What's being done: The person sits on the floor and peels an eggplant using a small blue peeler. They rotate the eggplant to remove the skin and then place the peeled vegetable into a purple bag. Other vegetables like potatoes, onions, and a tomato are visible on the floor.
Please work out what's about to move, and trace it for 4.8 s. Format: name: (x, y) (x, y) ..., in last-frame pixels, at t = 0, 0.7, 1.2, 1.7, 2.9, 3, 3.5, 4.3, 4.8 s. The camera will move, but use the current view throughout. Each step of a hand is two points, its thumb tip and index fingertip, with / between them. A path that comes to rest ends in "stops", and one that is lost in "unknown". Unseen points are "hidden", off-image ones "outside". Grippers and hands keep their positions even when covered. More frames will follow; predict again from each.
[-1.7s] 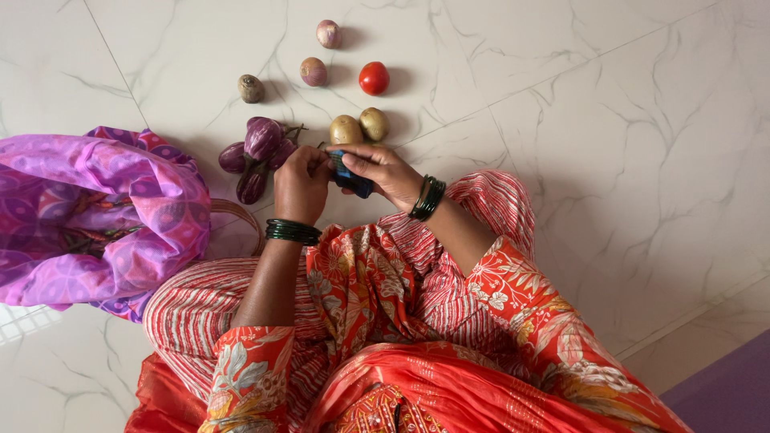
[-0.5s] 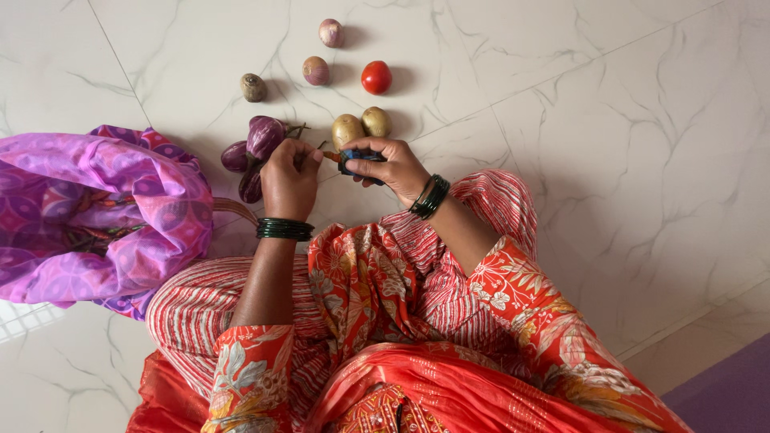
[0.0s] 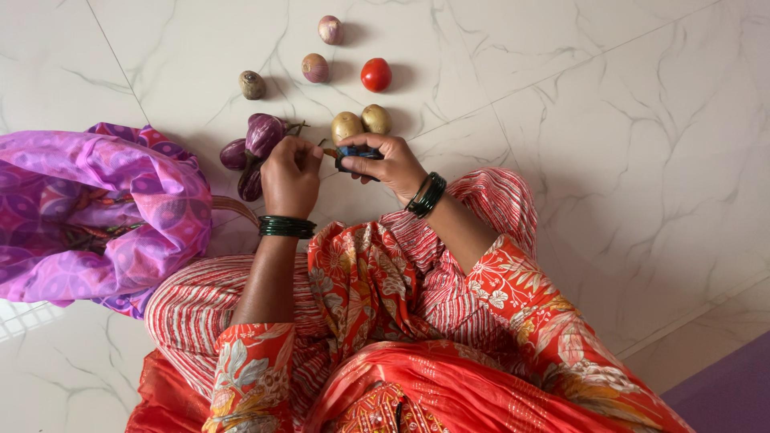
small blue checked cloth: (355, 158) (356, 157) (357, 155) (360, 151) (374, 140) (373, 139) (374, 140) (372, 147) (367, 150)
orange-brown chili pepper: (332, 153) (332, 155) (333, 153) (332, 150) (342, 194) (341, 198) (331, 206) stops
left hand: (320, 150)/(310, 152) (319, 151)/(309, 157) (320, 150)/(312, 155) (315, 147)/(305, 149) (339, 185)/(328, 182) (341, 193)/(327, 186) (226, 130)/(201, 121) (129, 203)/(126, 204) (130, 202)/(126, 205)
right hand: (347, 164)/(340, 148) (346, 167)/(338, 149) (347, 164)/(342, 147) (352, 160)/(345, 142) (364, 141)/(360, 128) (363, 142)/(359, 128) (364, 143)/(361, 128) (360, 152)/(356, 139) (356, 158)/(351, 143)

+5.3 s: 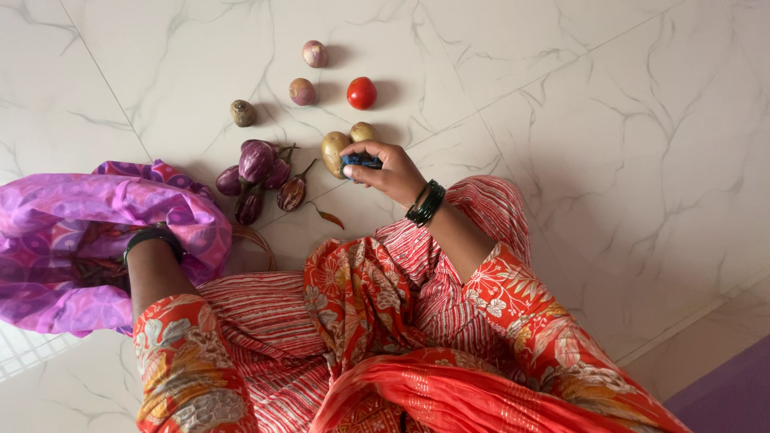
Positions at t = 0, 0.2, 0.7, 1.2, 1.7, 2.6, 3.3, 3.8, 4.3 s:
small blue checked cloth: (357, 162) (360, 163) (360, 161) (357, 166) (354, 169) (357, 173) (358, 166) (350, 176) (334, 187)
left hand: (134, 229)/(128, 234) (135, 227)/(126, 233) (138, 225)/(127, 233) (142, 223)/(128, 232) (127, 225)/(110, 236) (59, 252)/(57, 245) (88, 214)/(84, 192) (329, 189)/(332, 176) (314, 183)/(314, 173)
right hand: (348, 172)/(342, 158) (347, 171)/(341, 158) (348, 171)/(343, 155) (346, 175)/(340, 161) (344, 177)/(339, 163) (345, 180)/(340, 167) (349, 168)/(344, 158) (354, 158)/(338, 163) (335, 183)/(319, 169)

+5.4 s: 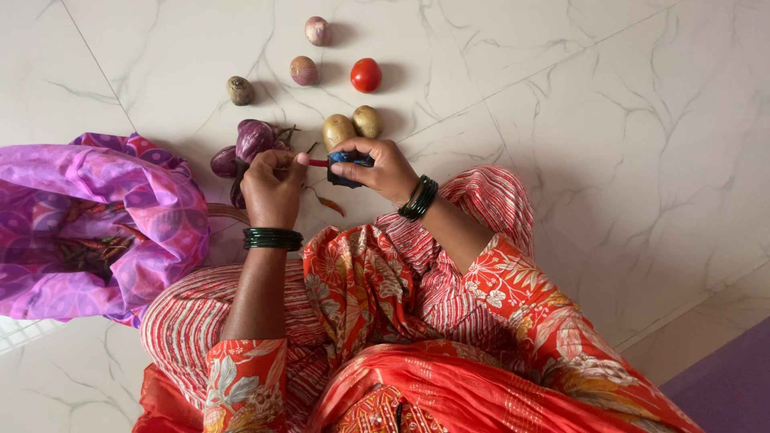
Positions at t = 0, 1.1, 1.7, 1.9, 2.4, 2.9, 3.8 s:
small blue checked cloth: (348, 167) (346, 165) (344, 152) (327, 168) (342, 170) (346, 173) (352, 177)
red chili pepper: (321, 162) (319, 160) (329, 165) (326, 163) (318, 159) (319, 162) (329, 178)
left hand: (305, 155)/(296, 161) (302, 160)/(297, 157) (309, 157)/(304, 151) (311, 157)/(302, 153) (309, 157)/(301, 155) (304, 159)/(300, 155) (328, 175)/(324, 168)
right hand: (336, 170)/(332, 156) (334, 166)/(328, 155) (355, 123)/(339, 122) (342, 142)/(315, 152) (340, 166)/(329, 153) (341, 170)/(330, 155) (344, 178)/(336, 166)

